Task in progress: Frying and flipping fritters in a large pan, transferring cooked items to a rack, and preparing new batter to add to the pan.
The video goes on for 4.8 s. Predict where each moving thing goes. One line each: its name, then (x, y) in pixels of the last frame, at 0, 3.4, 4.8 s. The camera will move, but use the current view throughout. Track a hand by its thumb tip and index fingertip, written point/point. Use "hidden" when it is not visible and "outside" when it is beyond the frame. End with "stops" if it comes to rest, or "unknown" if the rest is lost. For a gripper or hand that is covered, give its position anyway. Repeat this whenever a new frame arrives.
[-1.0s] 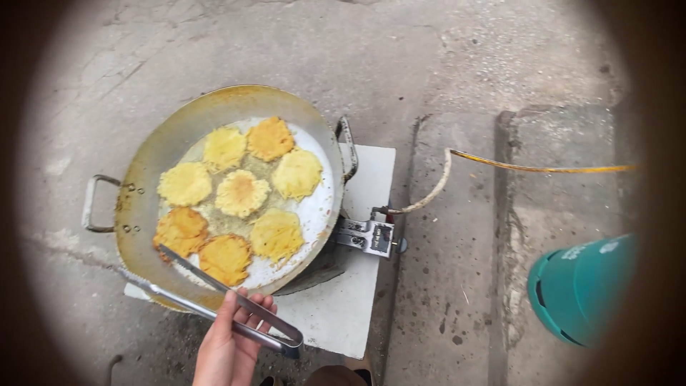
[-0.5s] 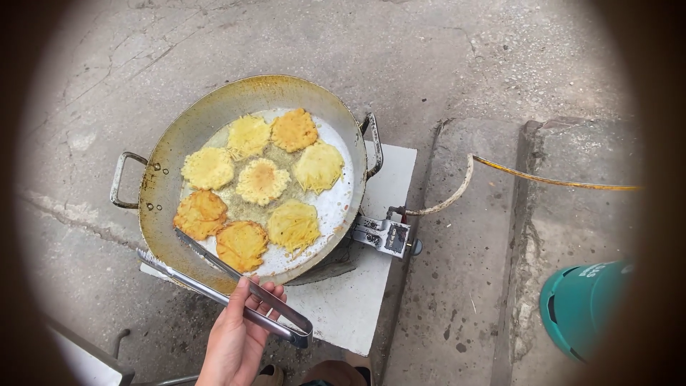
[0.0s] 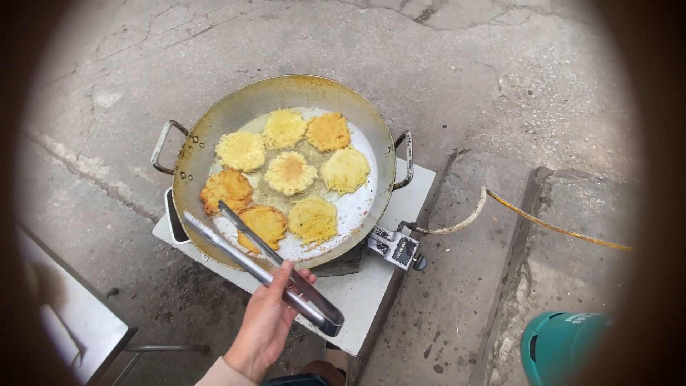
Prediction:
metal tongs: (268, 268) hidden (208, 251)
right hand: (620, 315)/(639, 299) (404, 313)/(395, 297) (212, 296)/(242, 263)

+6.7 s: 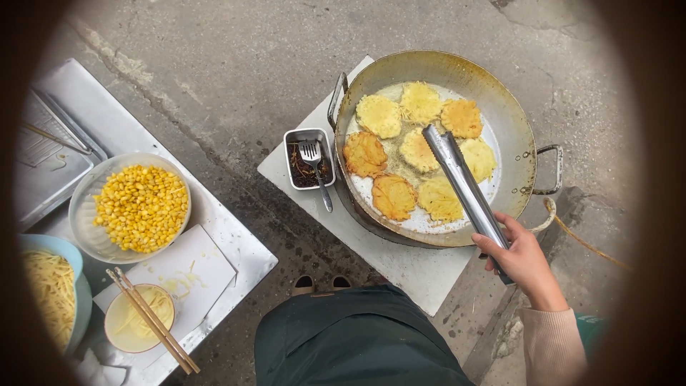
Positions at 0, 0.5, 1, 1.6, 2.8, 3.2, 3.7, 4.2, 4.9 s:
metal tongs: (467, 198) (456, 185) (443, 195) (487, 197) (490, 152) (519, 152) (520, 188) (503, 203) (536, 208)
golden orange fritter: (461, 118) (461, 118) (461, 118) (461, 118) (461, 118) (477, 113) (470, 120) stops
right hand: (476, 241)/(491, 217) (470, 226)/(480, 200) (452, 232)/(462, 202) (494, 223)/(503, 202) (516, 173)/(499, 149) (515, 165)/(525, 158) (527, 210)/(531, 191) (523, 231)/(518, 201) (534, 224)/(543, 209)

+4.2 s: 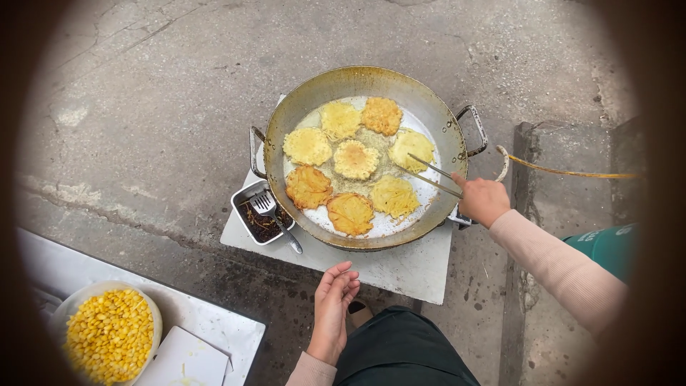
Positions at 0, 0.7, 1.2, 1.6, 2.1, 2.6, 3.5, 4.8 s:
metal tongs: (442, 180) (468, 175) (455, 184) (436, 219) (430, 220) (463, 230) (418, 221) (377, 210)
golden brown fritter: (350, 213) (350, 213) (350, 213) (350, 213) (350, 213) (350, 213) (349, 219) (352, 230)
left hand: (346, 275)/(351, 265) (348, 279)/(351, 269) (349, 285)/(354, 274) (349, 286)/(354, 276) (349, 285)/(354, 274) (354, 281)/(359, 272) (340, 291)/(344, 280) (330, 296)/(335, 285)
right hand: (469, 199)/(454, 173) (471, 191)/(476, 173) (470, 204)/(463, 179) (467, 236)/(448, 210) (461, 239)/(438, 215) (476, 254)/(479, 231) (428, 236)/(423, 216) (383, 229)/(380, 206)

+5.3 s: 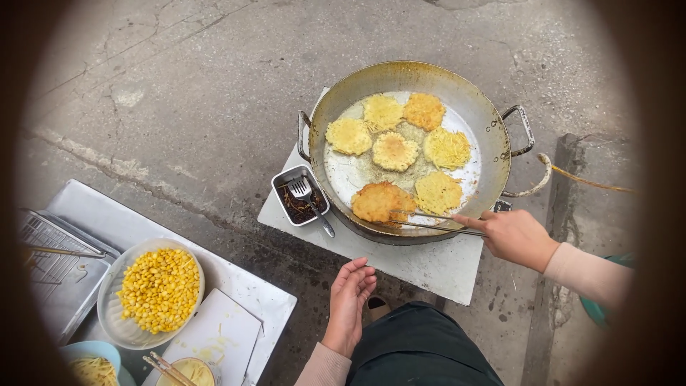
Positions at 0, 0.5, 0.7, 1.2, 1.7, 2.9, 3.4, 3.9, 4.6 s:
metal tongs: (442, 223) (435, 216) (420, 208) (396, 215) (404, 198) (377, 212) (386, 200) (378, 184) (398, 183)
golden brown fritter: (401, 207) (373, 198) (365, 191) (343, 177) (349, 182) (326, 182) (331, 175) (337, 170) (353, 166)
dark golden brown fritter: (377, 202) (366, 192) (361, 186) (341, 172) (345, 176) (329, 177) (335, 172) (339, 164) (355, 162)
right hand: (489, 231)/(455, 215) (443, 232)/(447, 217) (423, 223)/(429, 208) (402, 229)/(403, 223) (406, 211)/(414, 194) (403, 237)/(384, 207) (407, 226)/(396, 194) (408, 202)/(384, 181) (422, 210)/(411, 179)

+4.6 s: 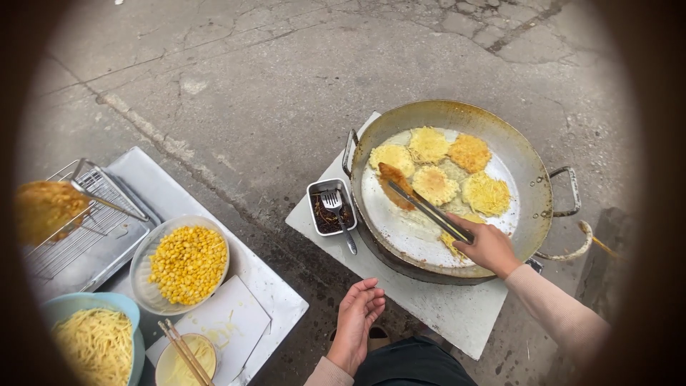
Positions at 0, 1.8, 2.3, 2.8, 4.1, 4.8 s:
metal tongs: (433, 213) outside outside outside (473, 221) (423, 185)
golden brown fritter: (396, 187) outside stops
dark golden brown fritter: (398, 183) outside outside outside hidden hidden
pale fritter with browned centre: (434, 184) hidden hidden hidden (435, 194) (423, 201)
right hand: (452, 245)/(447, 213) (4, 226)/outside outside outside (486, 248)/(487, 223) (438, 208)/(433, 184)

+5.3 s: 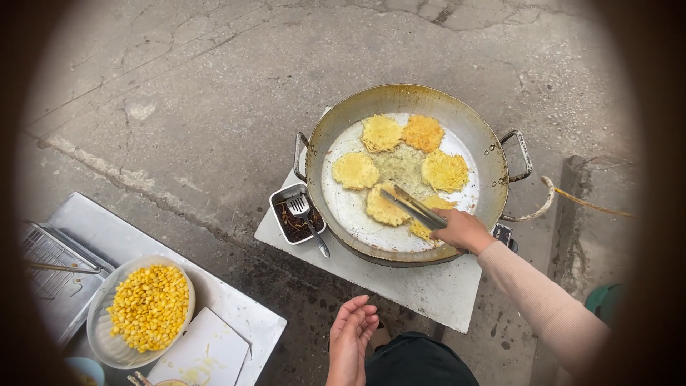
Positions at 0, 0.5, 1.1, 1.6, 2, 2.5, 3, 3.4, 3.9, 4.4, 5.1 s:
metal tongs: (416, 209) (398, 194) (428, 228) (414, 227) (418, 219) (384, 186) (341, 197) (194, 304) outside outside hidden
pale fritter with browned centre: (388, 204) (385, 221) stops
pale yellow fritter: (355, 170) (364, 175) (397, 176) stops
pair of wooden chopsticks: (140, 380) (140, 380) (140, 380) (140, 380) (140, 380) (140, 380) (140, 380) (140, 380) outside outside (380, 144)
small bowl of batter: outside outside outside outside outside outside outside outside outside outside (314, 167)
left hand: (359, 308)/(366, 297) (357, 313)/(365, 301) (359, 314)/(367, 304) (335, 325)/(343, 314) (333, 328)/(339, 315) (333, 331)/(340, 318) (303, 359)/(309, 344) outside outside outside (304, 181)/(284, 181)
right hand: (429, 234)/(432, 209) (412, 217)/(412, 194) (443, 250)/(440, 221) (427, 255)/(425, 225) (431, 248)/(428, 221) (392, 206)/(389, 186) (364, 217)/(349, 192) (227, 337)/(200, 303) outside outside (367, 124)/(357, 132)

